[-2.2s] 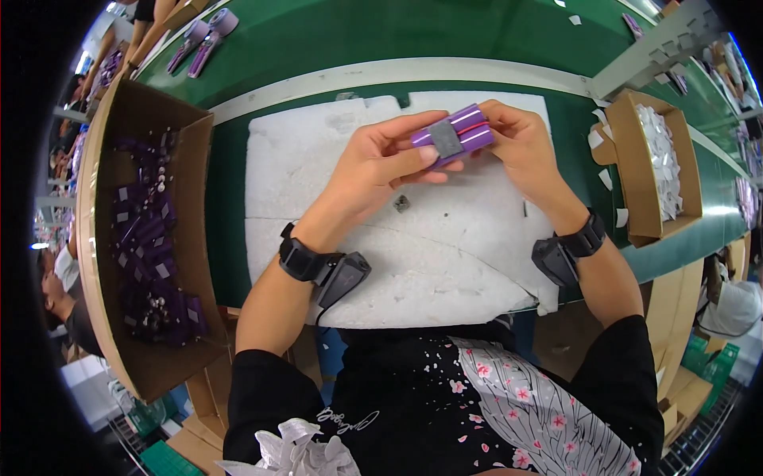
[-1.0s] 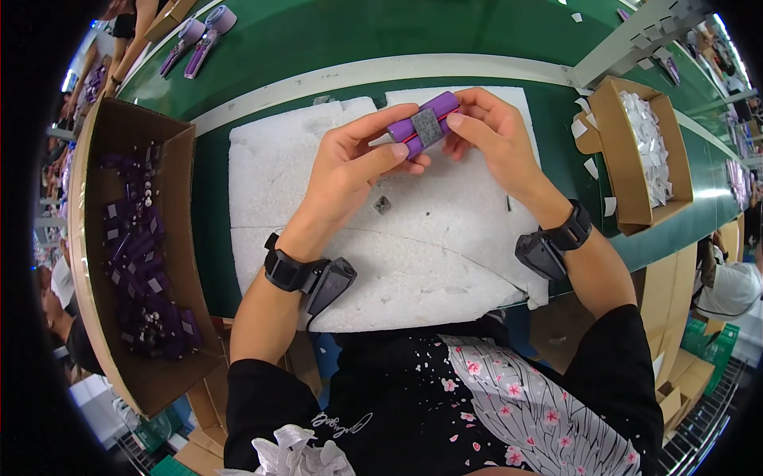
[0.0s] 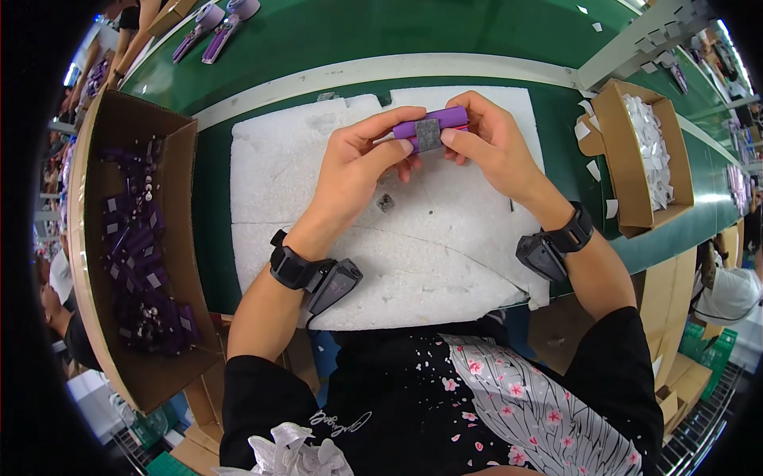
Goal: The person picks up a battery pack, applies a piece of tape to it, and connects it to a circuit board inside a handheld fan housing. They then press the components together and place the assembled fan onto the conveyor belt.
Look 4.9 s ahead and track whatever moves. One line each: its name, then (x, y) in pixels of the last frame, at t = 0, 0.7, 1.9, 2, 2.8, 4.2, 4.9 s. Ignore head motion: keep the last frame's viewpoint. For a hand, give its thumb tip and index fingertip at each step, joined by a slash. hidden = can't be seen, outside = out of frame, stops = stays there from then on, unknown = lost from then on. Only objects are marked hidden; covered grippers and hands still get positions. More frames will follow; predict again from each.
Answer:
purple two-cell battery pack with gray tape: (429, 131) (424, 127) (417, 118) (417, 119) (407, 121) (415, 121) (414, 119)
left hand: (406, 146)/(418, 113) (401, 142)/(417, 113) (379, 121)/(405, 101) (379, 120)/(405, 101) (364, 109)/(394, 102) (371, 117)/(402, 104) (373, 132)/(403, 103)
right hand: (448, 133)/(443, 120) (454, 128)/(439, 120) (459, 106)/(438, 105) (459, 106)/(438, 105) (456, 112)/(438, 113) (460, 106)/(440, 111) (459, 105)/(438, 112)

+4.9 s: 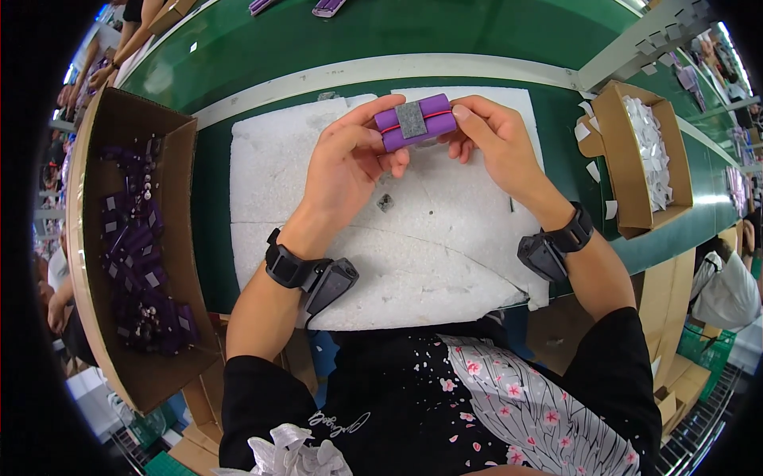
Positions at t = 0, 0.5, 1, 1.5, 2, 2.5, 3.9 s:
purple two-cell battery pack with gray tape: (415, 121) (415, 120) (418, 125) (428, 130) stops
left hand: (373, 134)/(404, 105) (378, 133)/(405, 102) (387, 137)/(405, 99) (401, 144)/(416, 106) (406, 145)/(419, 110) (406, 145)/(418, 114) (395, 139)/(414, 106)
right hand: (460, 108)/(438, 114) (459, 107)/(439, 114) (457, 116)/(439, 119) (455, 127)/(440, 126) (450, 135)/(439, 129) (451, 136)/(436, 130) (462, 120)/(436, 114)

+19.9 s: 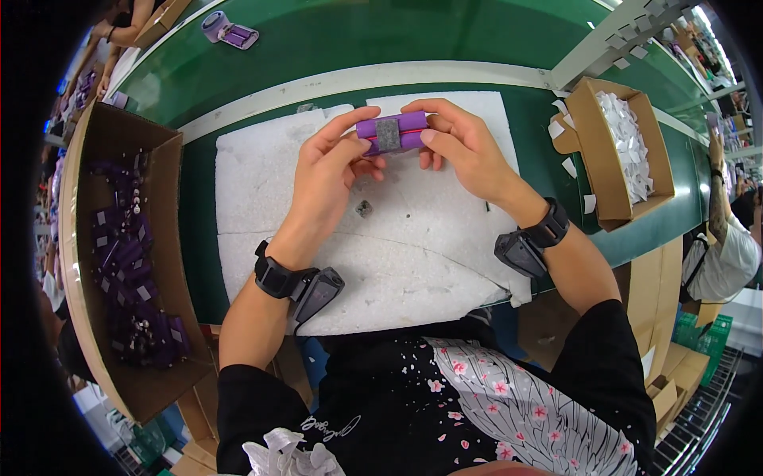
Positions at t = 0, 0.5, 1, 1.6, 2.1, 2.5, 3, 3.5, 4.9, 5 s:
purple two-cell battery pack with gray tape: (391, 132) (353, 132) (362, 115) (364, 109) (368, 114) (384, 135) (394, 131) (394, 122) stops
left hand: (363, 143)/(378, 112) (324, 132)/(351, 106) (319, 120)/(347, 100) (319, 112)/(340, 99) (322, 111)/(345, 98) (347, 123)/(362, 110) (382, 143)/(388, 122) (383, 131)/(393, 126) (387, 143)/(389, 136) (388, 142)/(392, 136)
right hand: (427, 132)/(407, 115) (428, 128)/(403, 119) (426, 129)/(403, 123) (424, 131)/(404, 124) (421, 131)/(403, 122) (417, 132)/(402, 122) (426, 117)/(410, 119) (430, 113)/(413, 111) (423, 116)/(408, 107) (423, 117)/(409, 107)

